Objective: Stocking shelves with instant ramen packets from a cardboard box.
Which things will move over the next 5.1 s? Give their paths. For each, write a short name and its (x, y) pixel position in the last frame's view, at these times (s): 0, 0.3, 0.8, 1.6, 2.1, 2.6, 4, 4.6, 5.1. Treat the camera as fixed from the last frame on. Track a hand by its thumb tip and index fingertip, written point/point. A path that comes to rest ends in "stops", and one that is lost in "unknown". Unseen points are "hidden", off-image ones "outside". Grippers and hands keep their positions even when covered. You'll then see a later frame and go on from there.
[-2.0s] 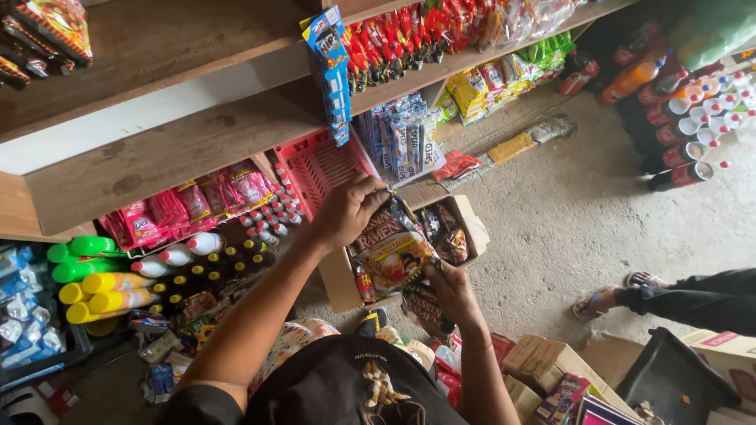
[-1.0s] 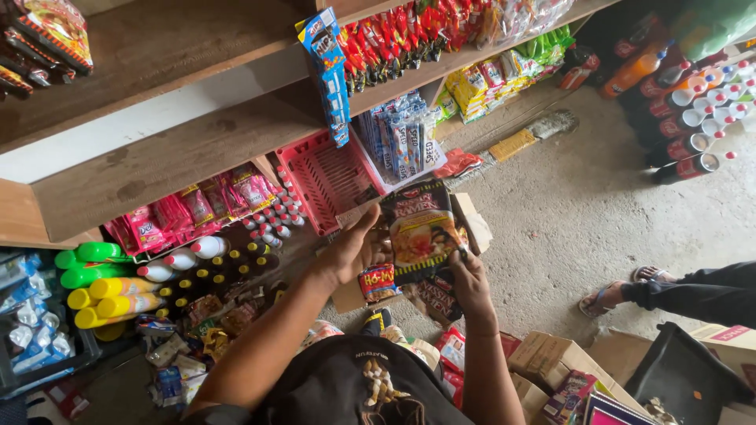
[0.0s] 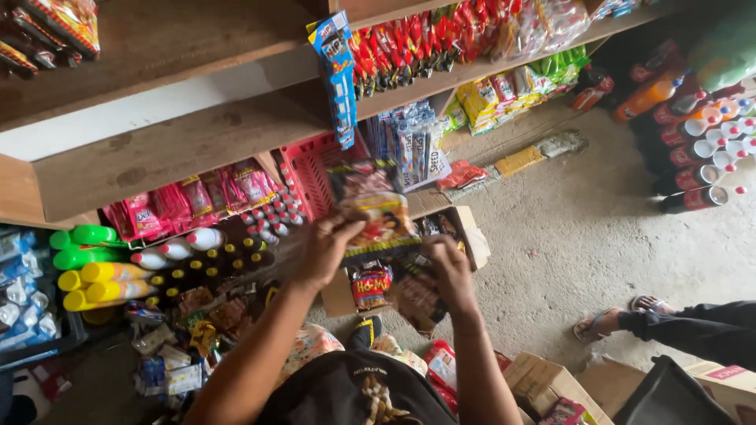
black and yellow Nissin ramen packet: (373, 208) (382, 216) (335, 200) (205, 96) (132, 20) (140, 32) (123, 26) (133, 33) (107, 35)
black and yellow Nissin ramen packet: (418, 295) (411, 261) (366, 229) (217, 85) (145, 14) (146, 14) (132, 12) (141, 17) (121, 17)
left hand: (358, 222)/(362, 211) (373, 249)/(388, 242) (351, 241)/(350, 239) (221, 127)/(176, 81) (129, 46)/(104, 26) (141, 70)/(99, 33) (136, 48)/(90, 9) (140, 60)/(80, 14) outside
right hand: (429, 248)/(418, 244) (478, 209)/(434, 201) (430, 212)/(443, 190) (213, 117)/(230, 71) (146, 46)/outside (147, 40)/outside (116, 54)/outside (137, 66)/outside (149, 74)/(155, 39)

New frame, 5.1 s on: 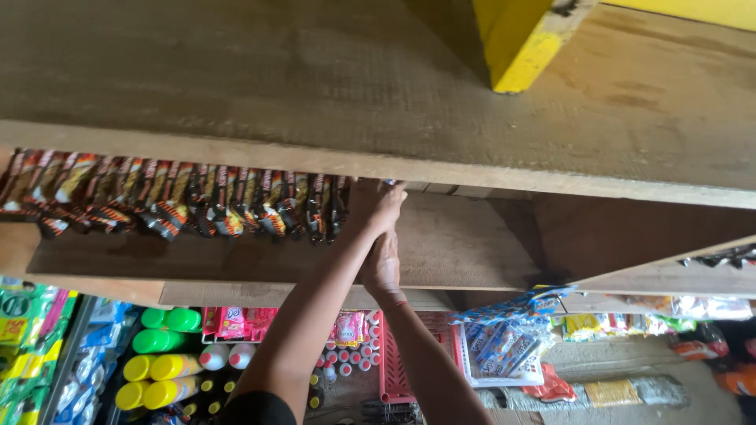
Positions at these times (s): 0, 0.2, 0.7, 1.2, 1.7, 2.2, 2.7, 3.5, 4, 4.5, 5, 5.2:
black and yellow Nissin ramen packet: (344, 200) (335, 197) (313, 189) stops
black and yellow Nissin ramen packet: (369, 202) (362, 200) (345, 194) stops
left hand: (402, 194)/(403, 175) (387, 187)/(385, 178) (429, 254)/(430, 228) outside outside outside outside outside outside outside outside outside
right hand: (362, 243)/(383, 219) (365, 245)/(387, 217) (405, 383)/(415, 359) outside outside outside outside outside outside outside outside outside

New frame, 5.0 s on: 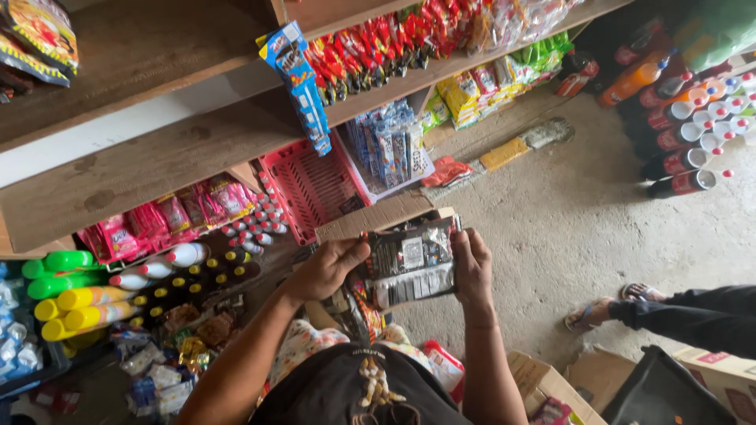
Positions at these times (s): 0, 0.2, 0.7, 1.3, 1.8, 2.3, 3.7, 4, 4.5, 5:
dark red Nissin ramen packet: (411, 262) (407, 258) (413, 250) (388, 255) (400, 245) (401, 253) (485, 277) (412, 316) (407, 312) (421, 311)
dark red Nissin ramen packet: (360, 309) (363, 308) (367, 319) (361, 310) (321, 273) (346, 281) (358, 245) (384, 237) (379, 242) (395, 251)
left hand: (367, 247)/(382, 245) (362, 243)/(372, 258) (383, 269)/(389, 277) (344, 223)/(353, 241) (362, 233)/(358, 214) (372, 251)/(372, 236) (322, 184)/(334, 196) (329, 191)/(345, 201) (358, 215)/(357, 217) (379, 241)/(366, 229)
right hand: (462, 234)/(451, 240) (456, 226)/(441, 223) (458, 227)/(436, 217) (385, 270)/(419, 236) (416, 268)/(414, 241) (454, 242)/(436, 231) (537, 237)/(506, 256) (413, 262)/(407, 246) (414, 248)/(408, 230) (434, 239)/(424, 234)

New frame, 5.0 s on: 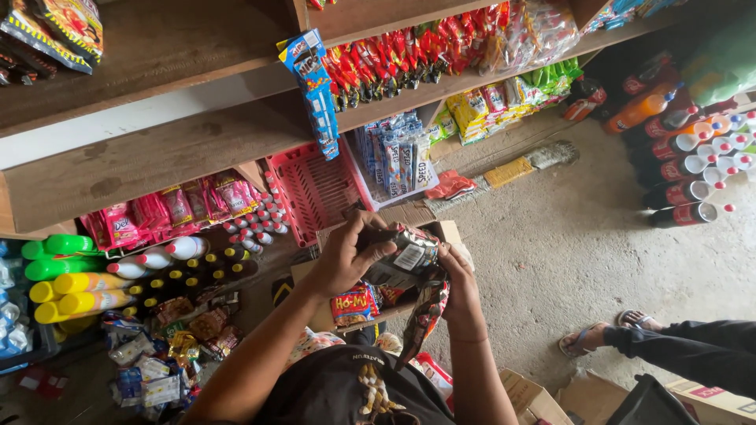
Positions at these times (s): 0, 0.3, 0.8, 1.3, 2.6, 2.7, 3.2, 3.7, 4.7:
dark red Nissin ramen packet: (424, 319) (439, 318) (426, 323) (430, 326) (464, 311) (455, 310) (471, 287) (431, 315) (407, 317)
dark red Nissin ramen packet: (404, 256) (406, 264) (384, 250) (391, 248) (423, 232) (427, 229) (407, 237) (417, 235) (405, 212)
left hand: (391, 245)/(379, 232) (379, 251)/(371, 246) (340, 203)/(345, 210) (337, 194)/(339, 209) (410, 240)/(412, 232) (411, 245)/(418, 230) (396, 240)/(377, 178) (375, 198)/(391, 206) (391, 215)/(380, 185)
right hand: (443, 248)/(434, 242) (461, 254)/(457, 258) (427, 273)/(428, 266) (433, 273)/(435, 271) (393, 303)/(391, 282) (397, 291)/(396, 282) (520, 237)/(493, 236) (447, 253)/(438, 239) (419, 251)/(412, 235)

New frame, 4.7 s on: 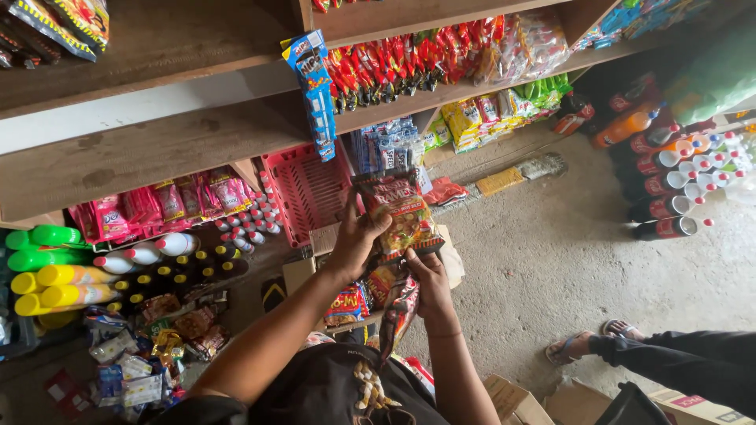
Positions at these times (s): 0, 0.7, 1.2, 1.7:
dark red Nissin ramen packet: (399, 316) (432, 261) (396, 263) (360, 240)
dark red Nissin ramen packet: (399, 214) (387, 221) (383, 227) (337, 206)
left hand: (386, 214)/(375, 186) (380, 236)/(391, 233) (396, 266)/(394, 250) (360, 238)/(342, 235)
right hand: (412, 252)/(405, 237) (474, 231)/(440, 229) (438, 232)/(434, 234) (397, 225)/(413, 193)

